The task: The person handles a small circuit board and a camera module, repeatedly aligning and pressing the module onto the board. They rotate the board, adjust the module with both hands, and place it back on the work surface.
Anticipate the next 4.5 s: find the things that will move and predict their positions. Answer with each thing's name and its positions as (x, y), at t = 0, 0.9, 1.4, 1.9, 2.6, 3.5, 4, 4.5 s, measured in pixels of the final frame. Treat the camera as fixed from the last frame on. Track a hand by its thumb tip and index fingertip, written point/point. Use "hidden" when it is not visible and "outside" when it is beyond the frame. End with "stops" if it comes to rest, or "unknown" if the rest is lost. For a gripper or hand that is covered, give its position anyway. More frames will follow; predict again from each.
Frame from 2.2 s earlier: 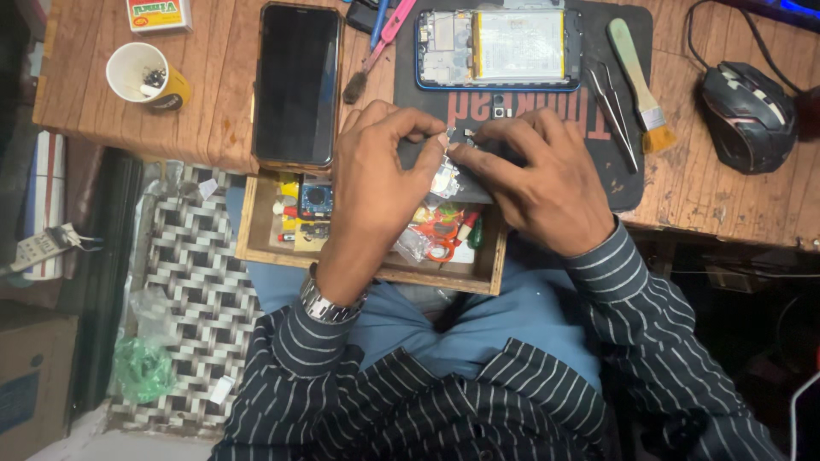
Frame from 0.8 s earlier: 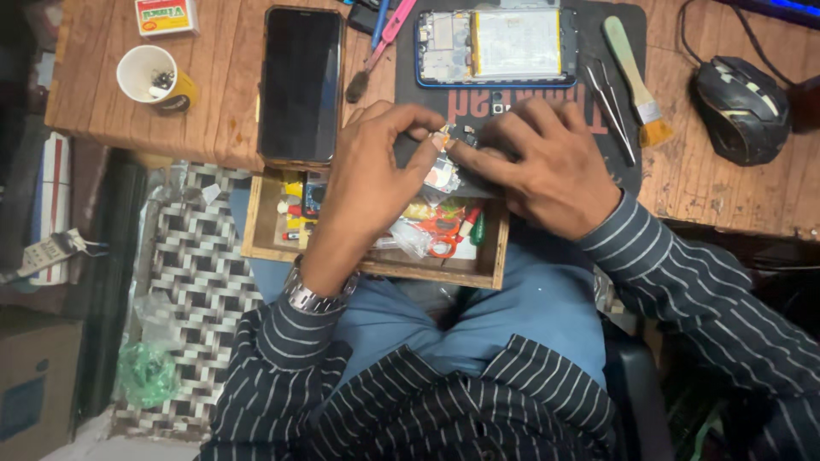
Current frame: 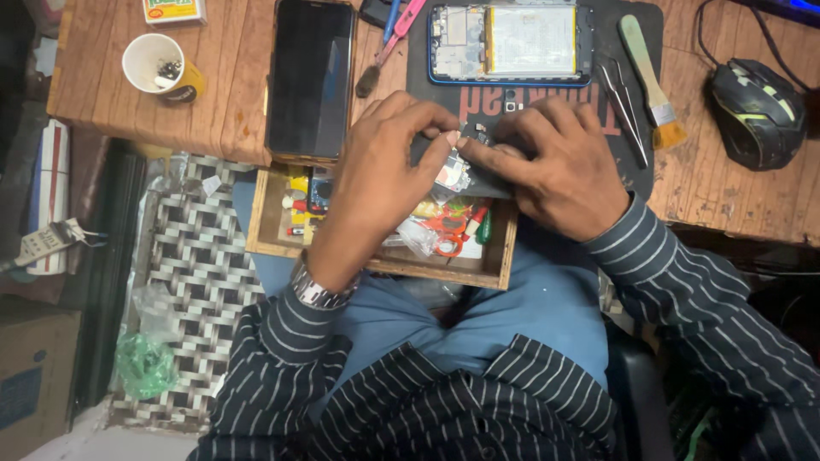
tiny camera module with orange flex: hidden hidden hidden (478, 119) (465, 130) (476, 138) (465, 140) hidden
left hand: (448, 137)/(449, 124) (447, 137)/(449, 124) (446, 138)/(446, 124) (450, 134)/(448, 122) (450, 133)/(450, 121) (461, 152)/(451, 114) (451, 144)/(447, 112) (449, 142)/(447, 105)
right hand: (505, 156)/(460, 141) (522, 169)/(464, 146) (534, 144)/(500, 116) (501, 138)/(494, 111) (478, 127)/(484, 115) (492, 133)/(491, 121) (469, 143)/(459, 134) (491, 108)/(475, 100)

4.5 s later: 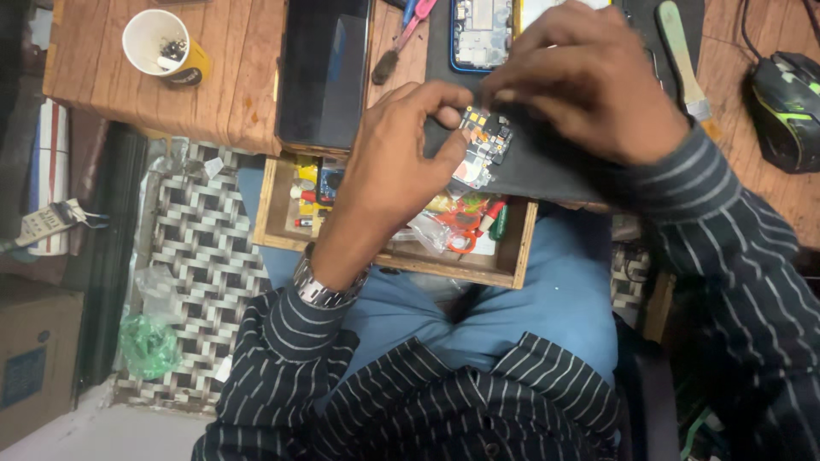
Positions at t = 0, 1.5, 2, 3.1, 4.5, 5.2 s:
left hand: (464, 133)/(464, 94) (467, 133)/(466, 118) (462, 123)/(460, 104) (462, 106)/(459, 92) (479, 130)/(478, 107) (483, 133)/(478, 91)
right hand: (510, 98)/(494, 90) (542, 130)/(534, 115) (549, 121)/(545, 106) (523, 132)/(520, 113) (501, 136)/(500, 118) (499, 137)/(495, 119)

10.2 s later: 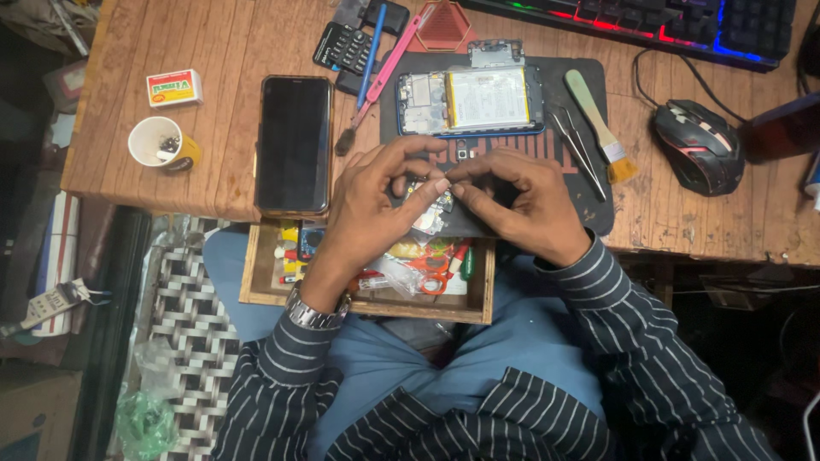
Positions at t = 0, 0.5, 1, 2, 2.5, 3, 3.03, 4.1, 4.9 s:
tiny camera module with orange flex: (451, 182) (451, 181) (451, 175) (451, 175) (446, 176) hidden hidden hidden (471, 181)
left hand: (447, 187)/(441, 147) (445, 181)/(441, 146) (422, 169)/(422, 128) (423, 192)/(416, 152) (427, 192)/(417, 159) (431, 218)/(407, 160) (431, 217)/(408, 160) (423, 203)/(421, 154) (442, 198)/(439, 152)
right hand: (463, 193)/(455, 176) (463, 193)/(456, 175) (508, 178)/(505, 165) (497, 155)/(483, 136) (452, 179)/(450, 167) (499, 151)/(501, 146) (499, 152)/(499, 147) (492, 163)/(488, 151) (490, 174)/(489, 155)

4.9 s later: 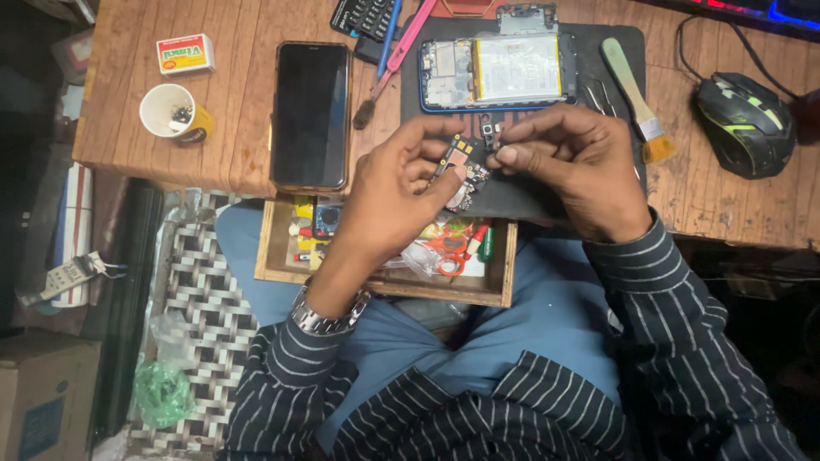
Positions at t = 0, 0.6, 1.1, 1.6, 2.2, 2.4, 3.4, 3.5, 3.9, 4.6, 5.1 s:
small phone circuit board: (460, 173) (466, 174) (467, 181) (466, 183) (466, 179) (464, 179) (465, 183) (464, 183) (466, 183) (454, 179) (438, 163)
tiny camera module with orange flex: (492, 159) (478, 155) (473, 149) (473, 150) hidden hidden (466, 147) (465, 147) (468, 147) (518, 151) (518, 151)
left hand: (461, 177)/(459, 128) (468, 166)/(466, 138) (464, 162)/(472, 140) (461, 156)/(471, 139) (454, 149)/(462, 137) (450, 149)/(458, 140) (454, 158)/(465, 144) (453, 157)/(463, 141) (457, 158)/(467, 141) (439, 150)/(444, 137) (420, 132)/(424, 110)
right hand: (512, 152)/(511, 132) (489, 160)/(492, 145) (480, 161)/(486, 141) (480, 164)/(486, 145) (489, 155)/(491, 127) (488, 154)/(489, 127) (478, 159)/(476, 146) (477, 161)/(475, 147) (479, 159)/(477, 145) (547, 109)/(542, 93) (538, 118)/(537, 103)

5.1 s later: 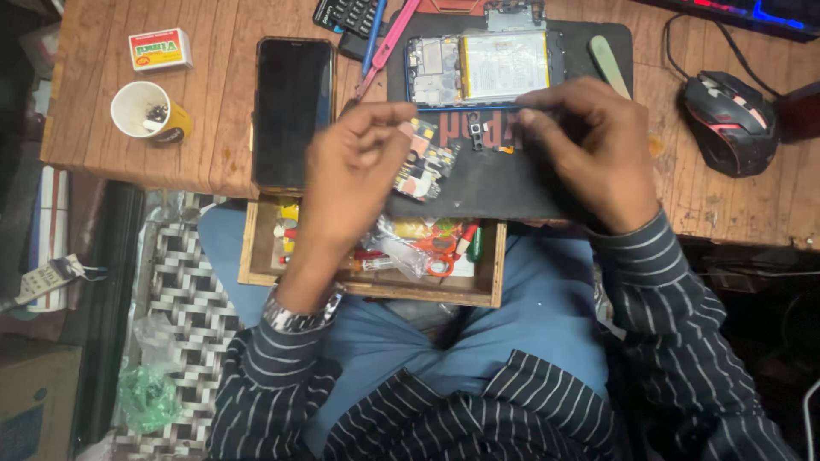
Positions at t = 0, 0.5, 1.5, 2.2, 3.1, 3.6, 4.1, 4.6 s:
small phone circuit board: (427, 161) (429, 160) (450, 163) (459, 173) (460, 179) (458, 182) (458, 185) (456, 179)
black multi-lens camera module: (477, 132) (475, 131) (468, 144) (474, 143) (462, 145) (462, 147) (460, 150) hidden
left hand: (407, 130)/(412, 108) (412, 139)/(419, 116) (434, 144)/(440, 115) (445, 150)/(452, 121) (453, 152)/(459, 123) (451, 151)/(459, 134) (452, 151)/(458, 131) (447, 148)/(455, 120)
right hand: (526, 116)/(526, 101) (480, 146)/(493, 124) (496, 133)/(518, 104) (496, 116)/(518, 63) (470, 131)/(498, 59) (472, 135)/(506, 67) (472, 132)/(515, 66) (481, 138)/(501, 83)

